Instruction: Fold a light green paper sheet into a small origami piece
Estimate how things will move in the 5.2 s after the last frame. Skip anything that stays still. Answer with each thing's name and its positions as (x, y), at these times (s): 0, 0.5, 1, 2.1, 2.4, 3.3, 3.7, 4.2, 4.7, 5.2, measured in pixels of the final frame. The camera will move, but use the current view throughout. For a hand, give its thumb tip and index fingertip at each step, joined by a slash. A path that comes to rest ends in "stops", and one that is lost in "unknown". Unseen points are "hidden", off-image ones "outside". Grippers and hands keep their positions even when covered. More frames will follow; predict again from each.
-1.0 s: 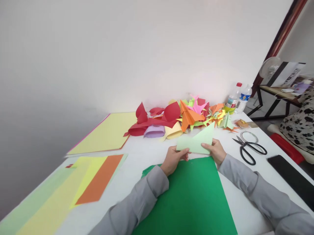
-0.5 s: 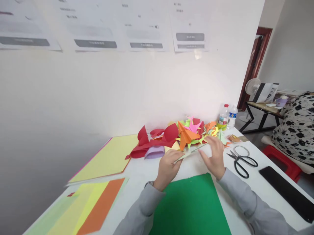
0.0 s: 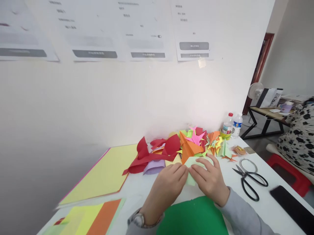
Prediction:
light green folded paper sheet: (193, 167) (185, 157) (183, 158) (196, 164) (201, 164) (188, 169) (173, 158) (169, 158) (170, 161) (173, 161)
black-handled scissors: (249, 179) (249, 179) (249, 179) (249, 179) (249, 179) (249, 179) (249, 179) (249, 179) (237, 184) (196, 183)
left hand: (187, 173)/(189, 174) (169, 169)/(180, 164) (173, 169)/(180, 165) (185, 170)/(181, 181) (184, 168)/(176, 181) unknown
right hand: (194, 171)/(190, 173) (208, 154)/(203, 153) (201, 162)/(196, 158) (206, 164)/(201, 164) (205, 162)/(203, 164) (198, 164)/(196, 167) (194, 172)/(195, 175) (250, 180)/(252, 172) (234, 180)/(235, 169) (203, 166)/(181, 180)

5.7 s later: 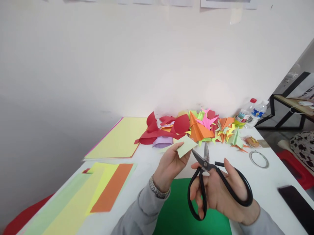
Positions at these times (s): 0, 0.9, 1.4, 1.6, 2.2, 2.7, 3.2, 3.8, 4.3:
light green folded paper sheet: (185, 144) (174, 140) (174, 140) (174, 140) (172, 139) (171, 139) (171, 139) (164, 137) (170, 140)
black-handled scissors: (214, 178) (226, 182) (225, 186) (225, 188) (225, 193) (223, 197) (222, 203) hidden hidden
left hand: (184, 142)/(188, 138) (192, 144)/(191, 141) (193, 143)/(192, 143) (192, 144)/(192, 143) (192, 145)/(190, 144) (192, 146)/(190, 145) (191, 146)/(190, 145) (186, 144)/(183, 142) (193, 148)/(190, 147)
right hand: (222, 156)/(192, 170) (220, 162)/(194, 170) (221, 167)/(196, 169) (223, 166)/(197, 168) (226, 168)/(196, 170) (226, 171)/(195, 172) (226, 171)/(196, 173) (232, 179)/(196, 180) (228, 179)/(195, 176)

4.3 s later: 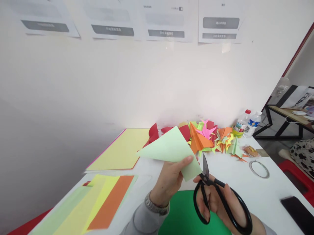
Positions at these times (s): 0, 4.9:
left hand: (194, 156)/(191, 155) (191, 154)/(184, 143)
right hand: (225, 182)/(196, 182) (231, 177)/(203, 170)

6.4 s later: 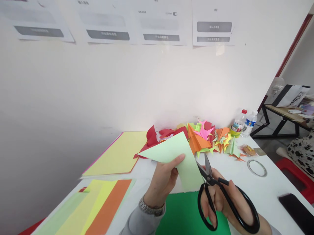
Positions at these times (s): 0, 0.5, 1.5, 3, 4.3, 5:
light green folded paper sheet: (178, 153) (179, 153) (175, 151) (182, 157) stops
black-handled scissors: (221, 193) (223, 193) (223, 200) (227, 197) hidden (227, 192)
left hand: (183, 153)/(178, 142) (185, 153)/(178, 142) (182, 152)/(175, 139) (188, 156)/(185, 146) (189, 158)/(188, 154) (187, 156)/(183, 147)
right hand: (228, 178)/(200, 170) (226, 177)/(204, 189) (226, 183)/(199, 191) (230, 175)/(226, 218) unknown

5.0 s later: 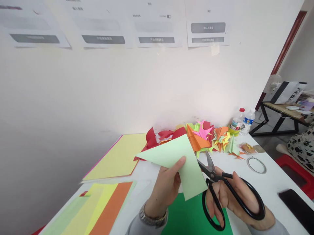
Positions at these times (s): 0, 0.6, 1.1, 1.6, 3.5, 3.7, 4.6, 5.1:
light green folded paper sheet: (180, 158) (185, 162) (183, 164) (180, 162) hidden (197, 162) (184, 166) (182, 165)
black-handled scissors: (225, 189) (227, 187) (226, 189) (226, 187) hidden (228, 179) (217, 185) (219, 185)
left hand: (185, 156)/(182, 147) (192, 161)/(189, 152) (190, 161)/(183, 149) (187, 158)/(178, 147) (172, 154)/(157, 143) (181, 154)/(184, 148) (190, 157)/(191, 160) (188, 157)/(187, 156)
right hand: (231, 170)/(222, 206) (232, 167)/(225, 208) (230, 172)/(219, 200) (232, 169)/(223, 205) unknown

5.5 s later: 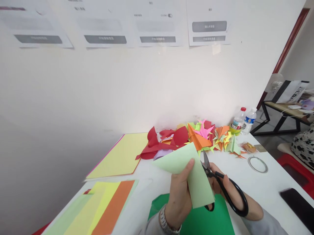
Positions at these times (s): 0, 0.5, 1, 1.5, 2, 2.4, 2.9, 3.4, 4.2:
light green folded paper sheet: (189, 168) (191, 175) (189, 170) (188, 170) (186, 169) (194, 173) (191, 173) (195, 174) (197, 172)
black-handled scissors: (224, 184) (228, 184) (227, 183) (227, 183) (226, 182) (229, 181) (228, 181) (229, 180) (230, 178)
left hand: (195, 161)/(195, 159) (181, 169)/(192, 168) (192, 161)/(188, 158) (191, 161)/(185, 154) (190, 161)/(183, 151) (197, 165)/(192, 164) (195, 163)/(189, 160) (195, 164)/(190, 158) (187, 155)/(185, 153)

